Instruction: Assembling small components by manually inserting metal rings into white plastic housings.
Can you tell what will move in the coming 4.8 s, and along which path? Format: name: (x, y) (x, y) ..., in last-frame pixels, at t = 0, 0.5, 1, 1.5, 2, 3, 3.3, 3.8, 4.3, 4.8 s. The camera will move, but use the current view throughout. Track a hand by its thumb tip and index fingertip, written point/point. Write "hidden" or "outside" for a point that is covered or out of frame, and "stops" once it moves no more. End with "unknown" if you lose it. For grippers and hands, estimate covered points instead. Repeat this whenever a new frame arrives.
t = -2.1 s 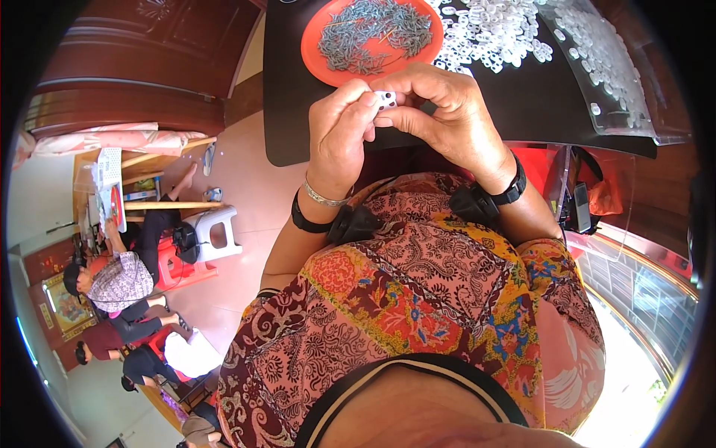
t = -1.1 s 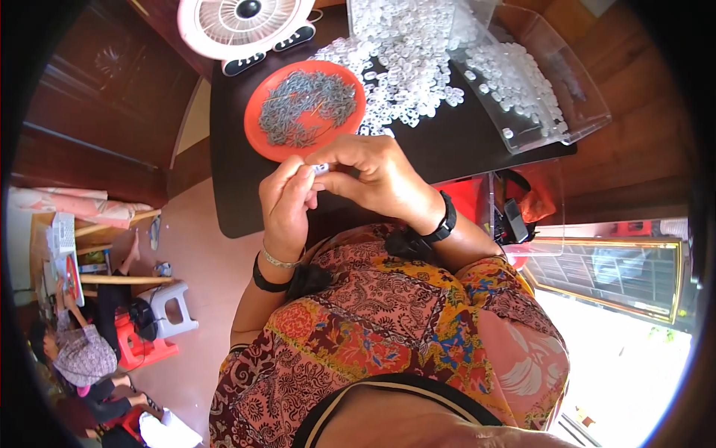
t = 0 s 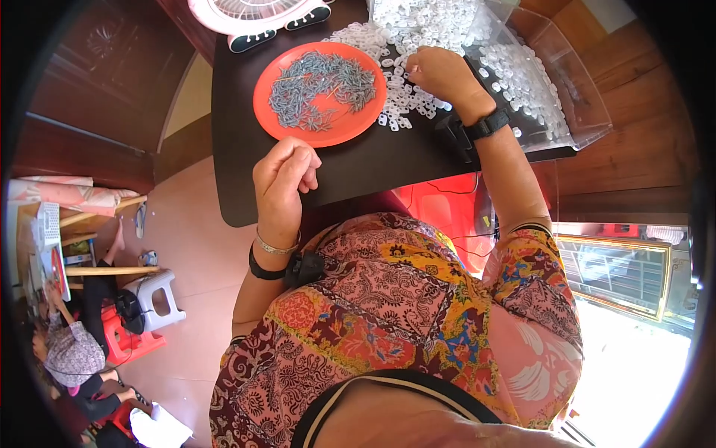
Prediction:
small white plastic insert: hidden (375, 93) (326, 156) (312, 151) (299, 148) (277, 152) (274, 149) (270, 150) (317, 147) (319, 144)
thin metal pin: hidden hidden hidden hidden hidden hidden hidden hidden (342, 126) (326, 138)
left hand: (302, 149)/(315, 166) (314, 146)/(328, 161) (316, 142)/(328, 157) (319, 146)/(323, 160) (293, 145)/(301, 160) (274, 150)/(281, 158) (270, 147)/(276, 157) (268, 149)/(273, 156) (315, 148)/(317, 156) (316, 146)/(322, 154)
right hand: (414, 72)/(415, 71) (381, 94)/(382, 92) (341, 155)/(338, 146) (336, 156)/(335, 143) (318, 112)/(316, 104) (293, 120)/(292, 114) (283, 103)/(284, 100) (290, 96)/(287, 90) (354, 107)/(349, 115) (331, 124)/(328, 138)

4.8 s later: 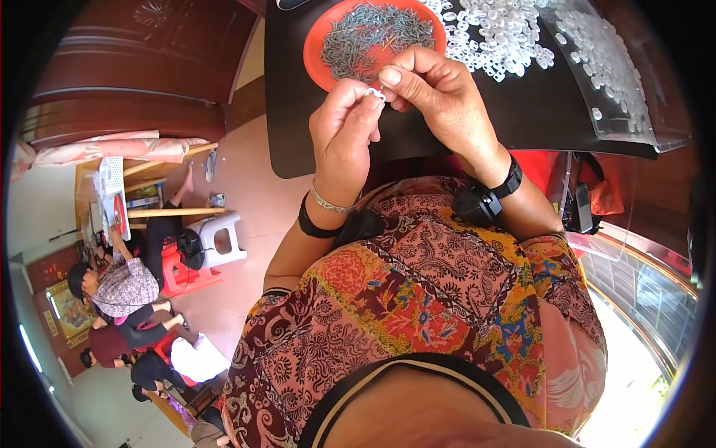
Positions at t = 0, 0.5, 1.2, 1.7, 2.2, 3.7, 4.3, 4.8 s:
small white plastic insert: (376, 94) (375, 96) (365, 100) (352, 103) (353, 105) (378, 110) stops
thin metal pin: (381, 87) (377, 90) (366, 97) (354, 95) (356, 97) (382, 103) (379, 104) hidden
white oval plastic housing: hidden hidden hidden hidden hidden (389, 92) (384, 97) (377, 100)
left hand: (372, 96)/(379, 105) (372, 98)/(379, 107) (365, 103)/(371, 114) (347, 101)/(357, 112) (348, 105)/(357, 117) (374, 114)/(380, 124) (372, 112)/(378, 124) (370, 106)/(383, 109)
right hand: (387, 74)/(385, 88) (381, 83)/(386, 96) (375, 91)/(381, 97) (497, 39)/(494, 31) (489, 39)/(489, 36) (402, 93)/(389, 84) (395, 100)/(386, 92) (384, 120)/(380, 103)

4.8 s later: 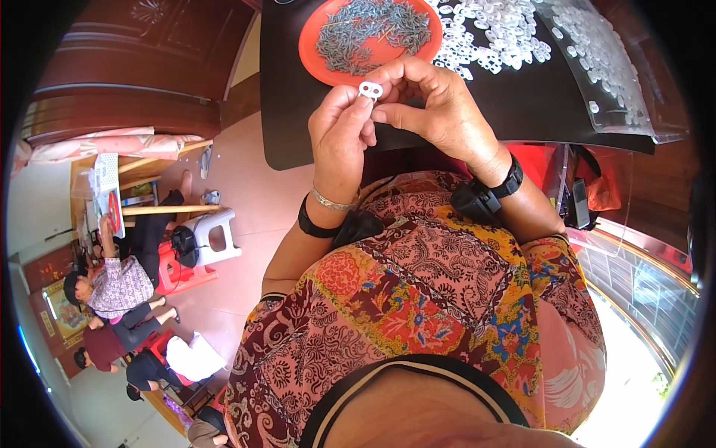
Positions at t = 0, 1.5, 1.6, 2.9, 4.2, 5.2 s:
white oval plastic housing: (370, 90) (373, 114) (377, 110) hidden hidden hidden
left hand: (363, 95)/(377, 99) (355, 106)/(370, 124) (358, 105)/(372, 123) (353, 103)/(372, 111) (354, 104)/(362, 117) (355, 103)/(362, 115)
right hand: (378, 109)/(373, 92) (373, 124)/(374, 110) (378, 122)/(377, 110) (472, 73)/(474, 67) (382, 63)/(381, 57) (365, 46)/(381, 45)

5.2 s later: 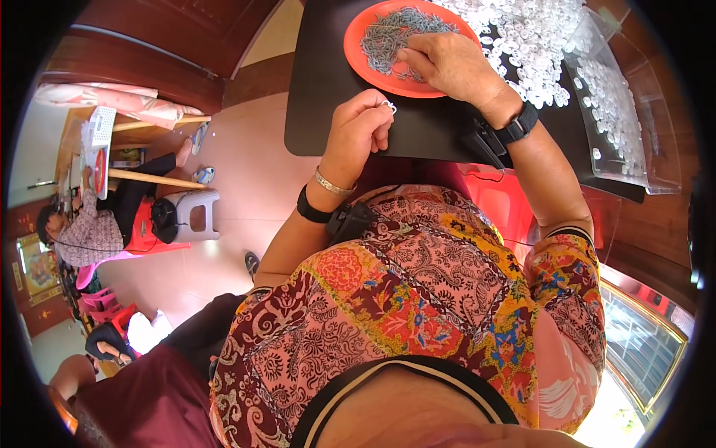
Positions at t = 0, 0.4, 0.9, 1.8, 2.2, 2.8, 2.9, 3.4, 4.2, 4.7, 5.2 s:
small white plastic insert: (389, 106) (384, 97) (405, 85) (393, 51) (401, 49) (401, 55) (402, 54) (409, 60) (423, 52) (360, 48) (382, 90)
thin metal pin: hidden hidden hidden hidden (409, 42) (406, 52) (406, 51) hidden hidden hidden (387, 85)
left hand: (386, 107)/(389, 120) (382, 99)/(386, 113) (403, 90)/(400, 87) (385, 52)/(398, 63) (398, 50)/(403, 61) (398, 55)/(396, 68) (399, 56)/(397, 70) (406, 60)/(401, 75) (425, 59)/(416, 65) (361, 54)/(365, 65) (378, 89)/(383, 104)
right hand: (405, 55)/(419, 59) (402, 68)/(407, 68) (400, 66)/(403, 70) (403, 52)/(410, 64) (418, 42)/(417, 43) (412, 49)/(409, 50) (412, 50)/(411, 52) (416, 55)/(420, 57) (430, 49)/(440, 56) (443, 8)/(447, 16) (522, 77)/(521, 71)

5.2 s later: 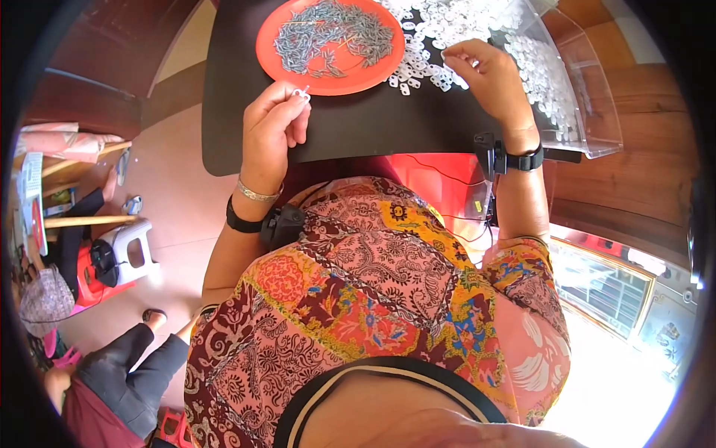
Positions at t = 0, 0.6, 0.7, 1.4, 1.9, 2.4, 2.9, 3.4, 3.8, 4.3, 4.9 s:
small white plastic insert: (301, 95) (325, 96) (325, 95) (325, 96) (333, 94) (357, 97) (354, 105) (358, 110) (337, 101) (341, 106) (350, 111)
thin metal pin: (307, 88) (330, 90) (330, 89) (330, 90) (338, 87) (362, 91) (359, 99) (363, 106) (342, 95) (347, 99) (356, 106)
white oval plastic housing: hidden hidden hidden (467, 72) (457, 67) (369, 95) (368, 103) (374, 98) (350, 110) (364, 93) (364, 98)
left hand: (297, 95)/(304, 110) (321, 99)/(326, 112) (321, 98)/(326, 111) (321, 99)/(327, 112) (329, 96)/(334, 110) (353, 98)/(360, 112) (350, 104)/(358, 119) (356, 112)/(354, 129) (333, 103)/(338, 118) (337, 109)/(336, 125) (348, 114)/(346, 128)
right hand: (451, 60)/(450, 54) (457, 64)/(457, 61) (460, 61)/(459, 57) (472, 73)/(473, 69) (459, 68)/(454, 62) (379, 102)/(372, 92) (377, 111)/(366, 101) (385, 96)/(374, 86) (363, 112)/(350, 99) (371, 93)/(363, 91) (375, 97)/(366, 92)

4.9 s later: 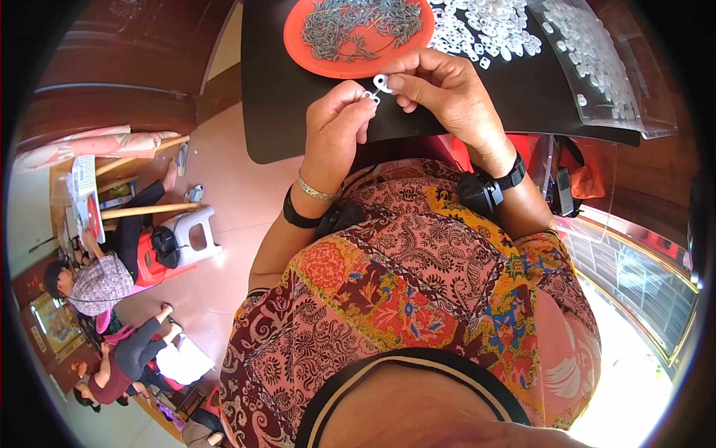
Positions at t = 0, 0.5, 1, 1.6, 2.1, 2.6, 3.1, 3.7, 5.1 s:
white oval plastic housing: (383, 83) (386, 83) (381, 86) (375, 88) (378, 92) (378, 98) (379, 102) (374, 100) hidden
left hand: (370, 101)/(371, 115) (372, 100)/(374, 116) (372, 100)/(372, 117) (370, 98)/(375, 111) (367, 92)/(386, 96) (360, 92)/(376, 104) (359, 96)/(377, 110) (356, 96)/(370, 113) (350, 97)/(366, 113)

